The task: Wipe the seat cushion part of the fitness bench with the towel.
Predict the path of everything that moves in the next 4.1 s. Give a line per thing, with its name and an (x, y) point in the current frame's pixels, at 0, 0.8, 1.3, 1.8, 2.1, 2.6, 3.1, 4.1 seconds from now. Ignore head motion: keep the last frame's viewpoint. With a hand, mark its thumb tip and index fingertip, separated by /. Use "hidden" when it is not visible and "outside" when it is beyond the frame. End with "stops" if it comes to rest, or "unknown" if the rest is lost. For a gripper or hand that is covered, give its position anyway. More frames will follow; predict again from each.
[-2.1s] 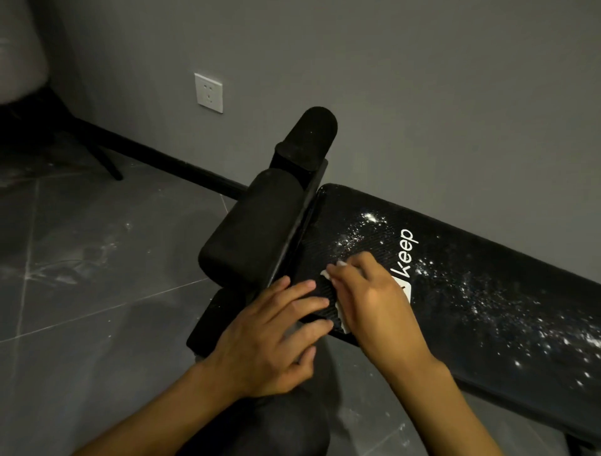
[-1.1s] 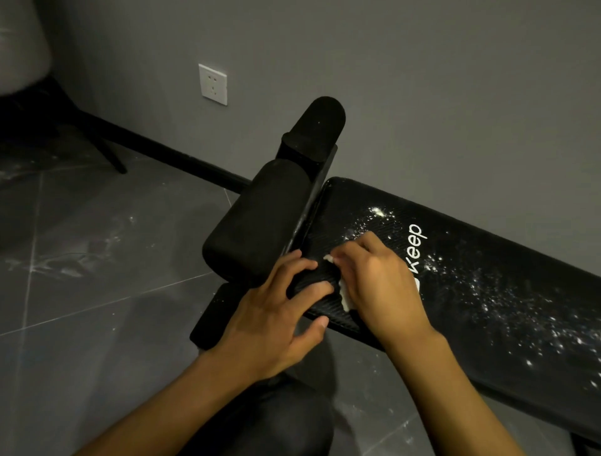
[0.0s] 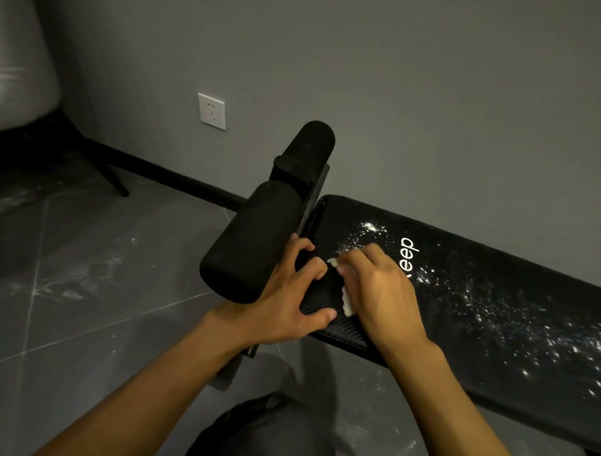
small white towel: (345, 291) (334, 277) (334, 291) (338, 285) (329, 271) (329, 242) (335, 215) (348, 241)
left hand: (331, 316)/(318, 281) (333, 312)/(322, 273) (330, 311)/(319, 275) (331, 312)/(317, 276) (331, 310)/(317, 276) (332, 308)/(316, 274) stops
right hand: (340, 266)/(340, 259) (329, 249)/(326, 245) (330, 266)/(329, 267) (331, 254)/(328, 251) (320, 245)/(315, 242) (319, 219)/(317, 214) (325, 193)/(324, 194) (336, 218)/(327, 218)

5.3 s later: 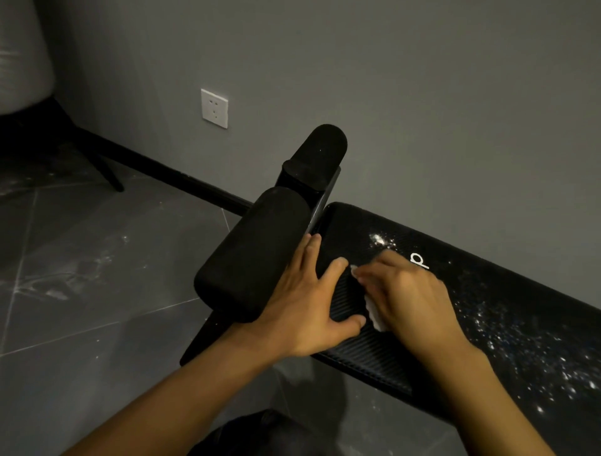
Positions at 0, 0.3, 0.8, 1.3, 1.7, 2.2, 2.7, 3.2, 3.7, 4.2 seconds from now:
small white towel: (371, 307) (374, 334) (376, 332) (359, 339) (340, 342) (342, 348) (367, 327) (370, 310) (372, 286) (367, 267)
left hand: (366, 315)/(353, 251) (366, 316)/(351, 251) (339, 288)/(349, 251) stops
right hand: (360, 280)/(352, 270) (361, 304)/(351, 297) (364, 298)/(355, 290) (352, 305)/(345, 296) (345, 354)/(332, 343) (343, 357)/(331, 357) (360, 296)/(351, 285) (363, 280)/(356, 266) (370, 259)/(372, 243) (372, 246)/(375, 237)

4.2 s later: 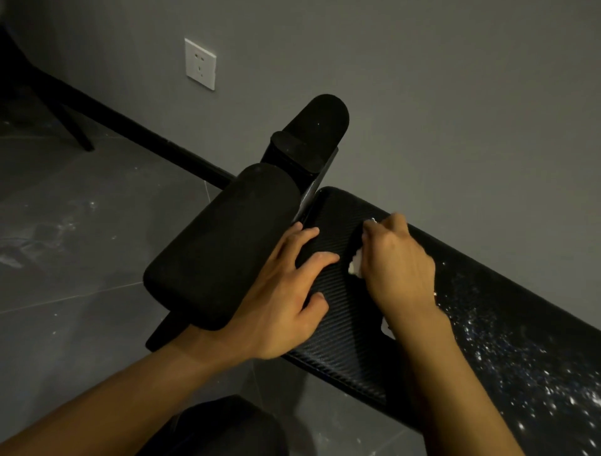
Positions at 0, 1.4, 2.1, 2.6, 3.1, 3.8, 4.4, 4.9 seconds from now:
small white towel: (356, 261) (367, 246) (348, 340) (372, 361) (379, 362) (377, 358) (349, 339) (354, 349)
right hand: (364, 240)/(369, 229) (377, 222)/(375, 211) (347, 317)/(344, 286) (371, 326)/(366, 305) (358, 388)/(367, 313) (362, 381)/(376, 315) (353, 358)/(351, 312) (350, 366)/(348, 325)

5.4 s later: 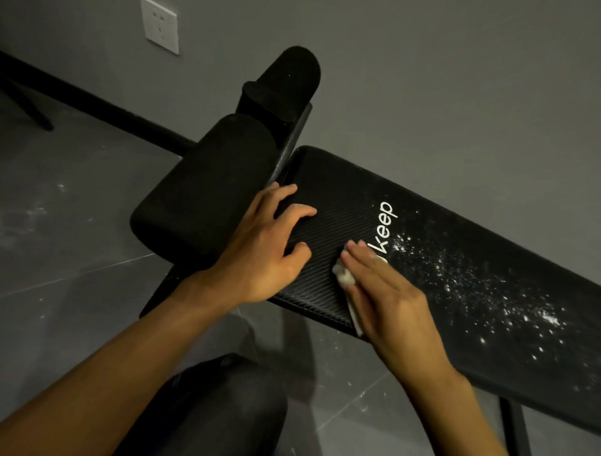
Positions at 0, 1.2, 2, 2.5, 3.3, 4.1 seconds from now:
small white towel: (346, 284) (353, 209) (333, 204) (346, 254) (359, 293) (365, 277)
left hand: (307, 240)/(317, 201) (308, 242)/(318, 203) (306, 243)/(315, 207) (308, 244)/(313, 210) (354, 254)/(364, 229) (353, 255)/(360, 231)
right hand: (343, 285)/(344, 252) (362, 223)/(359, 203) (343, 217)/(339, 187) (357, 287)/(357, 247) (371, 320)/(367, 275) (376, 303)/(373, 261)

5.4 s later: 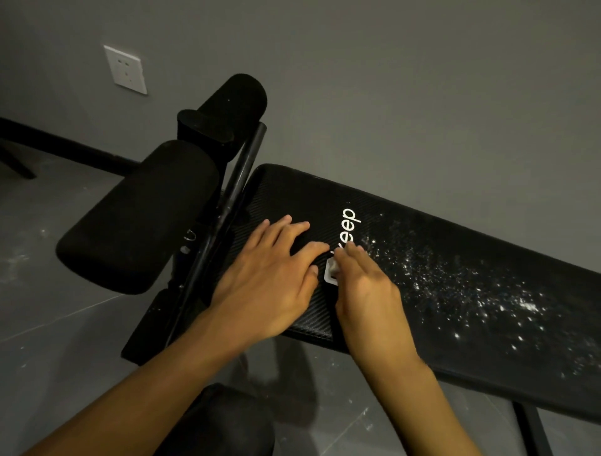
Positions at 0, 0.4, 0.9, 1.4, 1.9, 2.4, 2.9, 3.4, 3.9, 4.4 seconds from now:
small white towel: (334, 269) (332, 264) (328, 242) (323, 250) (328, 289) (343, 288) (354, 274) (353, 274) (353, 298) hidden
left hand: (313, 266)/(320, 241) (313, 267)/(321, 243) (314, 265)/(320, 241) (313, 267)/(312, 254) stops
right hand: (345, 291)/(338, 253) (342, 281)/(337, 242) (331, 257)/(329, 231) (329, 273)/(323, 240) (337, 312)/(335, 274) (347, 308)/(347, 277) (366, 298)/(361, 262) (367, 301)/(362, 261) (344, 306)/(351, 282) (351, 295)/(355, 269)

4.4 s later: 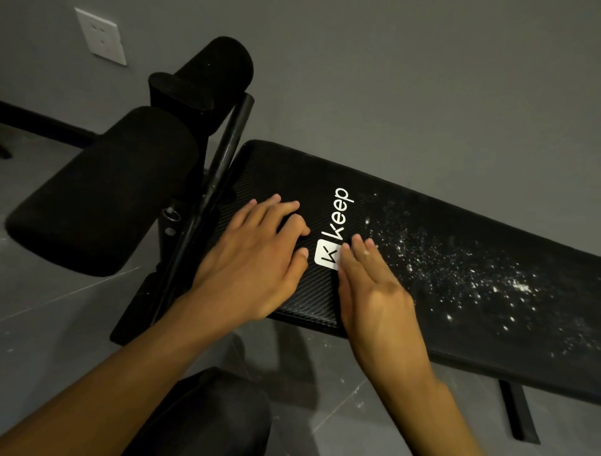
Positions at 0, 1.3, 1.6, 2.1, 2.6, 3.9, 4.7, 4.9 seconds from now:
small white towel: hidden (356, 234) (355, 233) (360, 229) (377, 247) (388, 206) (379, 227) (383, 242)
left hand: (301, 250)/(300, 234) (303, 250)/(301, 232) (303, 252)/(302, 233) (308, 250)/(306, 226) (371, 263)/(392, 243) (380, 206)/(390, 202) (383, 230)/(391, 223) (385, 248)/(395, 245)
right hand: (342, 275)/(346, 249) (345, 277)/(356, 232) (348, 264)/(343, 247) (342, 280)/(350, 235) (351, 327)/(357, 288) stops

